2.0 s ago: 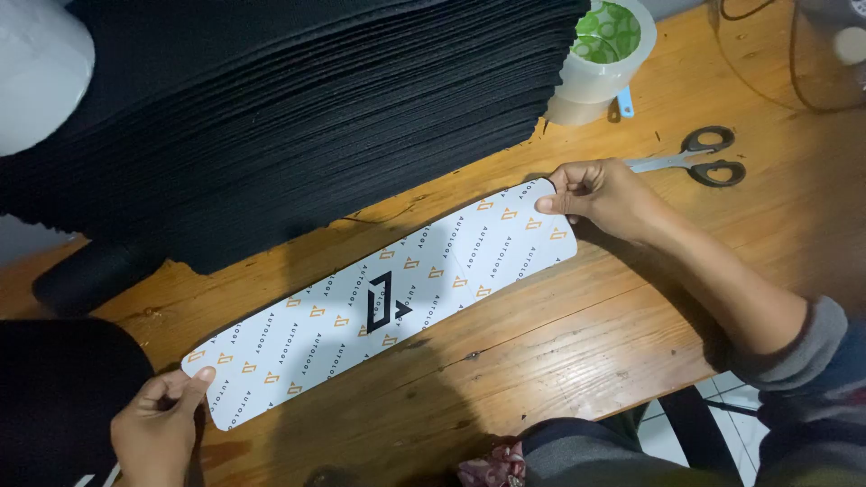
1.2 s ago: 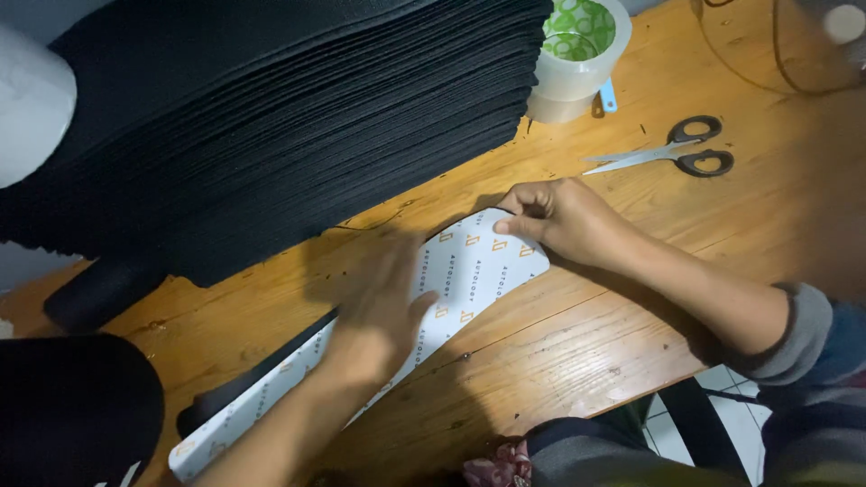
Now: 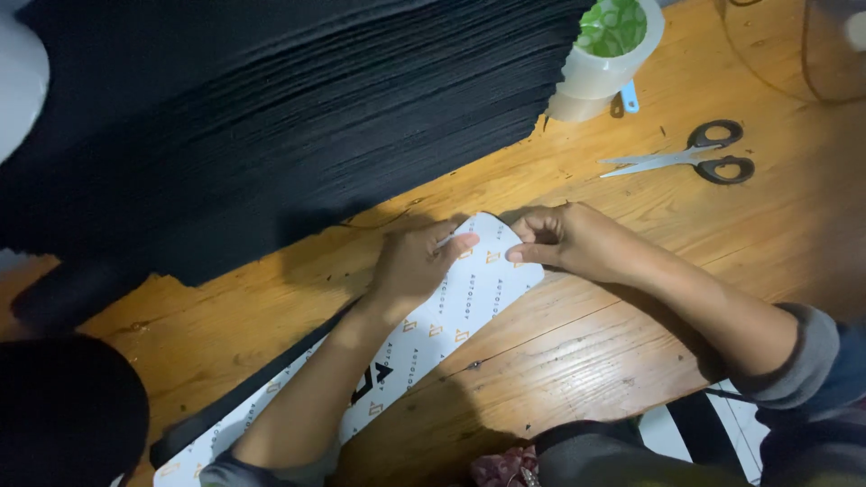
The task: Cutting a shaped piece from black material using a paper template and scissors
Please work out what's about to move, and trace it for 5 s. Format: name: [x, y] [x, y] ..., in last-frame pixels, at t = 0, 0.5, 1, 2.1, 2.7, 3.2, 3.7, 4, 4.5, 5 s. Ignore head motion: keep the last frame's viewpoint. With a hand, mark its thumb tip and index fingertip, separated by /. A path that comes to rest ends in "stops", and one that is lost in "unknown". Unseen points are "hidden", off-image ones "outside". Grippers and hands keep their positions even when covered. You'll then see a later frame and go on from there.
white printed paper template: [392, 349] [390, 349] [382, 352] [379, 356] [374, 357] [375, 357] [374, 356] [385, 346] [387, 339] [380, 348]
black fabric strip: [318, 338] [315, 338] [306, 343] [295, 353] [296, 346] [297, 347] [294, 350] [303, 341] stops
black-handled scissors: [687, 157] [687, 157] [622, 203] [550, 196] [559, 210] stops
left hand: [473, 227]/[455, 255] [466, 238]/[468, 225] [450, 233]/[442, 247] [441, 232]/[422, 257] [430, 228]/[438, 235] [435, 241]/[435, 235] [436, 243]/[439, 238] [433, 228]/[449, 230] [450, 235]/[450, 222] [461, 226]/[453, 216]
right hand: [511, 259]/[530, 255] [581, 156]/[616, 185] [654, 200]/[635, 175] [564, 213]/[565, 191] [505, 272]/[526, 265] [509, 285]/[522, 278] [516, 285]/[530, 278] [529, 269]/[541, 259] [533, 264]/[546, 260] [521, 273]/[532, 269]

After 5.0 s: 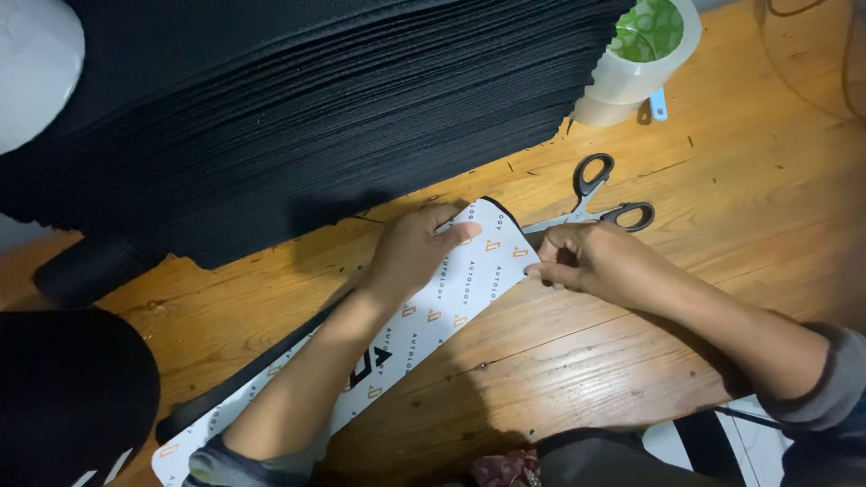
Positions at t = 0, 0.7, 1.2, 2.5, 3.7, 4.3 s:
left hand: [478, 224]/[470, 213] [471, 227]/[463, 236] [474, 231]/[463, 245] [475, 237]/[469, 240] [474, 233]/[470, 225] [476, 236]/[476, 237]

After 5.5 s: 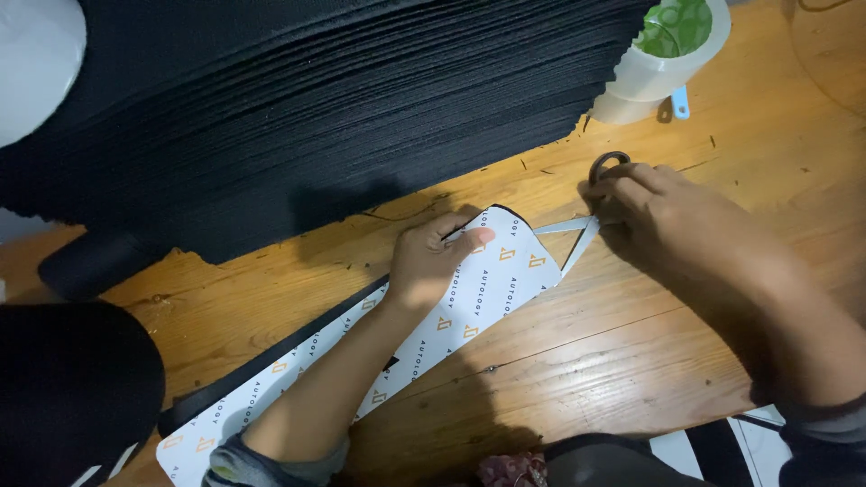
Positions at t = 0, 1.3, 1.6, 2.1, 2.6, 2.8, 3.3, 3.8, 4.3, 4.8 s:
black-handled scissors: [595, 219] [577, 244] [558, 253] [559, 254] [550, 249] stops
left hand: [487, 234]/[486, 231] [474, 225]/[470, 231] [475, 228]/[469, 236] [477, 227]/[465, 243] [476, 226]/[464, 241] [474, 228]/[461, 246] [479, 232]/[454, 252] [480, 232]/[469, 244] [477, 231]/[446, 254] [480, 236]/[463, 251]
right hand: [607, 225]/[586, 187] [585, 283]/[593, 250] [571, 294]/[587, 266] [571, 295]/[594, 268] [563, 298]/[592, 266] [563, 301]/[593, 263] [561, 301]/[592, 260] [559, 299]/[591, 257] [561, 303]/[587, 258] [558, 306]/[585, 262]

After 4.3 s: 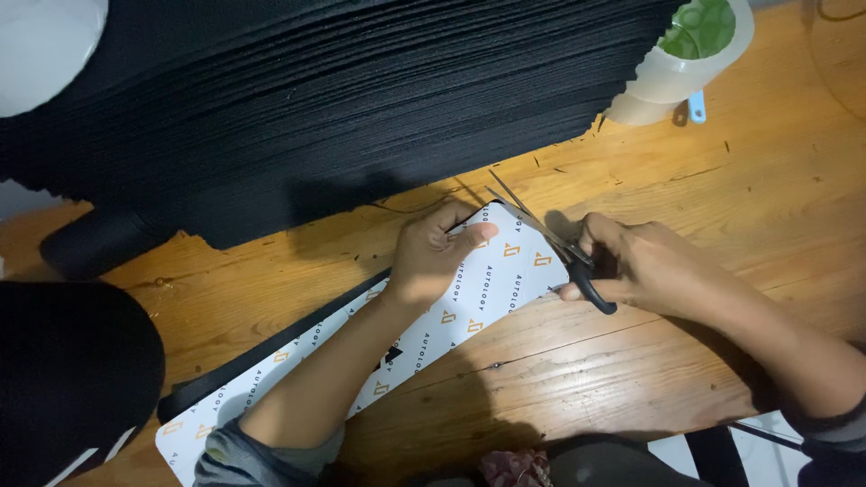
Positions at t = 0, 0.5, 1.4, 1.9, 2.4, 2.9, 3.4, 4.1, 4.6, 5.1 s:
left hand: [490, 224]/[457, 247] [492, 230]/[474, 244] [496, 233]/[483, 242] [495, 232]/[488, 243] [501, 235]/[490, 242] [507, 243]/[489, 249] [506, 241]/[483, 249] [507, 246]/[488, 248] stops

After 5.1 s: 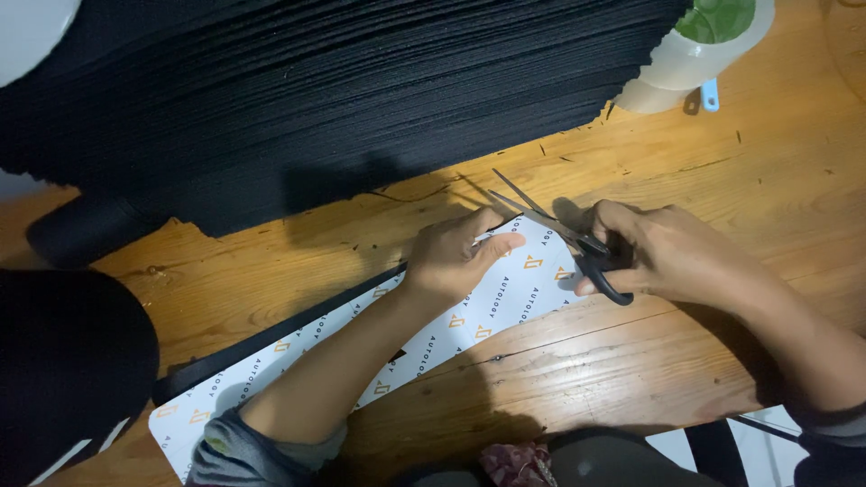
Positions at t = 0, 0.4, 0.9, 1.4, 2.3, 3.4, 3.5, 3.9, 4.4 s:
black-handled scissors: [571, 237] [570, 237] [569, 235] [569, 236] [568, 234] [608, 230] [605, 232] [596, 239] [591, 240]
right hand: [580, 296]/[611, 249] [581, 297]/[610, 252] [580, 297]/[612, 250] [580, 297]/[608, 250] [578, 295]/[610, 252] [623, 284]/[633, 236] [620, 289]/[628, 238] [611, 292]/[626, 241] [606, 293]/[623, 243]

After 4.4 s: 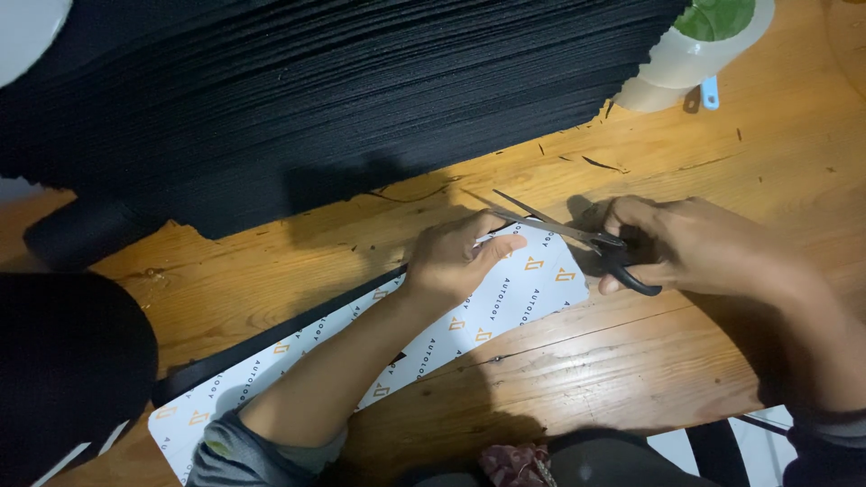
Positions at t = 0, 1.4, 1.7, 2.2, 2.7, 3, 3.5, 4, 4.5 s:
right hand: [605, 292]/[622, 243] [603, 289]/[620, 239] [599, 294]/[616, 244] [593, 294]/[618, 244] [593, 290]/[620, 242] [594, 289]/[626, 243] [614, 271]/[621, 237] [617, 272]/[622, 238] [602, 275]/[630, 229]

